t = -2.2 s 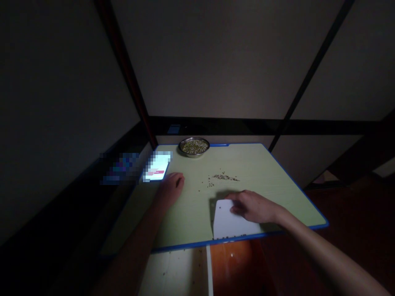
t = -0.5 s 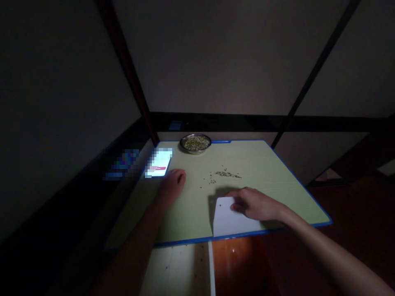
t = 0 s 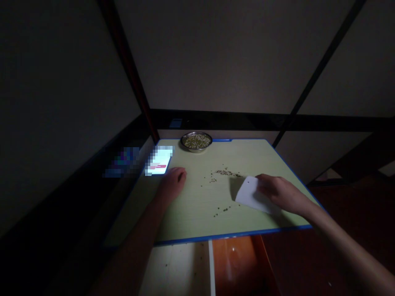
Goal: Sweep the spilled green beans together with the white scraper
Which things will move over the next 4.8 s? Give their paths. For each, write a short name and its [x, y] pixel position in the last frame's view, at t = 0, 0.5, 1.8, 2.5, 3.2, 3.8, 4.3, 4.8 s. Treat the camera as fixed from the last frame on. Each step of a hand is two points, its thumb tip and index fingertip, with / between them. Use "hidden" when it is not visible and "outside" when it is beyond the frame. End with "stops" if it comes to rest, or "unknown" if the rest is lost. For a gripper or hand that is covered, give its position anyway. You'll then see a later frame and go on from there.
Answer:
white plastic scraper: [259, 196] [259, 192] [218, 206] [239, 186] [225, 194] [256, 202] [245, 199] [246, 200]
right hand: [263, 191]/[255, 184] [264, 186]/[259, 179] [222, 200]/[218, 196] [242, 181]/[236, 175] [230, 187]/[223, 182] [264, 198]/[255, 192] [254, 197]/[247, 191] [254, 198]/[248, 192]

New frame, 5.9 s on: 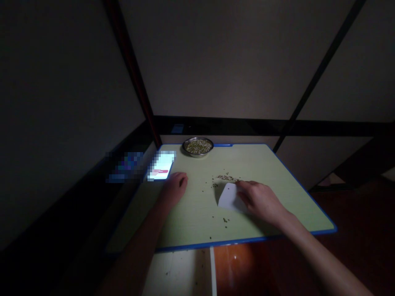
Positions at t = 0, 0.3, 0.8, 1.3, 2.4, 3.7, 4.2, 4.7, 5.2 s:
white plastic scraper: [235, 199] [233, 197] [214, 211] [221, 222] [236, 222] [263, 198] [259, 199] [244, 199] [228, 200]
right hand: [243, 194]/[240, 192] [239, 193]/[237, 192] [219, 205]/[217, 203] [226, 217]/[226, 221] [239, 212]/[234, 213] [267, 188]/[261, 183] [263, 192]/[259, 187] [247, 191]/[245, 186] [230, 191]/[229, 186]

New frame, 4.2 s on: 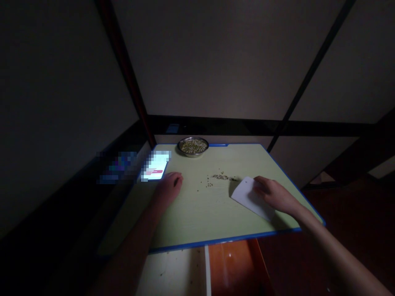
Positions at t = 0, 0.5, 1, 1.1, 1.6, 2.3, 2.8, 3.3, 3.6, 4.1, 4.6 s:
white plastic scraper: [254, 197] [239, 198] [223, 199] [219, 200] [206, 207] [191, 216] [184, 225] [184, 226] [178, 238] [185, 221] [189, 222]
left hand: [182, 178]/[184, 179] [182, 178]/[184, 180] [180, 175]/[182, 177] [180, 175]/[182, 176] [172, 186]/[174, 190] [156, 193]/[159, 193] [152, 193]/[156, 193] stops
right hand: [257, 190]/[253, 186] [242, 190]/[240, 185] [225, 191]/[225, 186] [222, 191]/[222, 187] [209, 195]/[210, 192] [191, 206]/[188, 203] [182, 215]/[178, 212] [181, 216]/[178, 215] [176, 226]/[174, 222] [186, 212]/[184, 207] [191, 210]/[191, 206]

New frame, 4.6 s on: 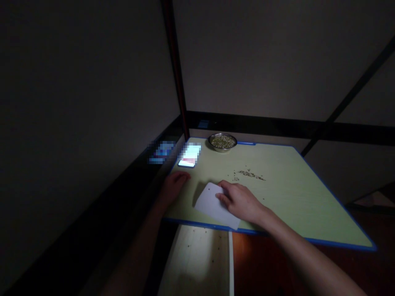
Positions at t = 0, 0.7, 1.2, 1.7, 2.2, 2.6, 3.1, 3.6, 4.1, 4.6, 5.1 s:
white plastic scraper: [218, 205] [240, 196] [281, 194] [283, 198] [273, 197] [262, 209] [268, 215] [293, 184] [272, 174] [254, 174] [253, 162]
spilled green beans: [248, 174] [248, 174] [248, 174] [248, 174] [248, 174] [248, 174] [248, 174] [248, 174] [248, 174] [243, 181] [241, 186]
left hand: [187, 177]/[190, 177] [188, 176]/[190, 177] [204, 172]/[205, 174] stops
right hand: [220, 195]/[219, 192] [246, 189]/[245, 189] [284, 186]/[283, 188] [286, 189]/[282, 185] [274, 190]/[271, 188] [263, 201]/[258, 201] [269, 207]/[264, 207] [296, 176]/[295, 175] [275, 167]/[275, 165] [255, 167]/[253, 165] [256, 157]/[255, 154]

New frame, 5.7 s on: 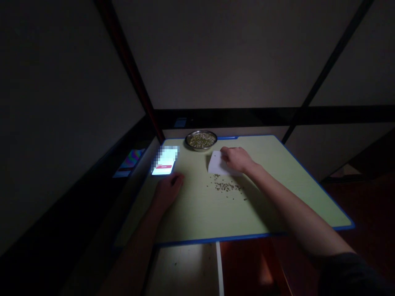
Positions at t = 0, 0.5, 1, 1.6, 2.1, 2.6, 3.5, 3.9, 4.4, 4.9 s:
white plastic scraper: [224, 163] [228, 177] [243, 170] [204, 174] [226, 174] [241, 155] [209, 195] [232, 186] [262, 177] [262, 191]
spilled green beans: [226, 187] [227, 192] [226, 192] [226, 192] [230, 198] [230, 197] [230, 199] [236, 204] [239, 203] [239, 203]
right hand: [224, 158]/[223, 155] [231, 169]/[227, 167] [245, 163]/[244, 160] [205, 167]/[202, 165] [227, 166]/[222, 165] [242, 150]/[241, 146] [206, 185]/[197, 187] [232, 177]/[225, 178] [263, 169]/[261, 167] [265, 181]/[264, 179]

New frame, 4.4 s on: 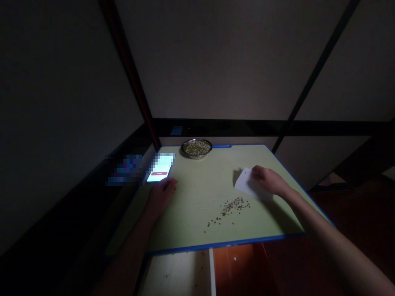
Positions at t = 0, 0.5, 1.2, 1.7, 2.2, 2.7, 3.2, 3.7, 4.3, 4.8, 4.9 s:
white plastic scraper: [254, 184] [254, 197] [251, 202] [245, 201] [239, 206] [236, 211] [244, 210] [243, 211] [241, 211] [237, 216] [238, 219]
spilled green beans: [233, 206] [233, 206] [229, 211] [231, 216] [232, 221] [233, 227] [231, 223] [232, 224] [232, 226] [236, 233] [236, 237]
right hand: [255, 176]/[253, 174] [256, 187]/[255, 185] [254, 195]/[253, 195] [250, 195]/[250, 195] [245, 199]/[245, 201] [240, 204]/[241, 206] [250, 204]/[250, 205] [249, 206]/[249, 207] [246, 205]/[247, 206] [241, 208]/[241, 210] [241, 210]/[240, 211]

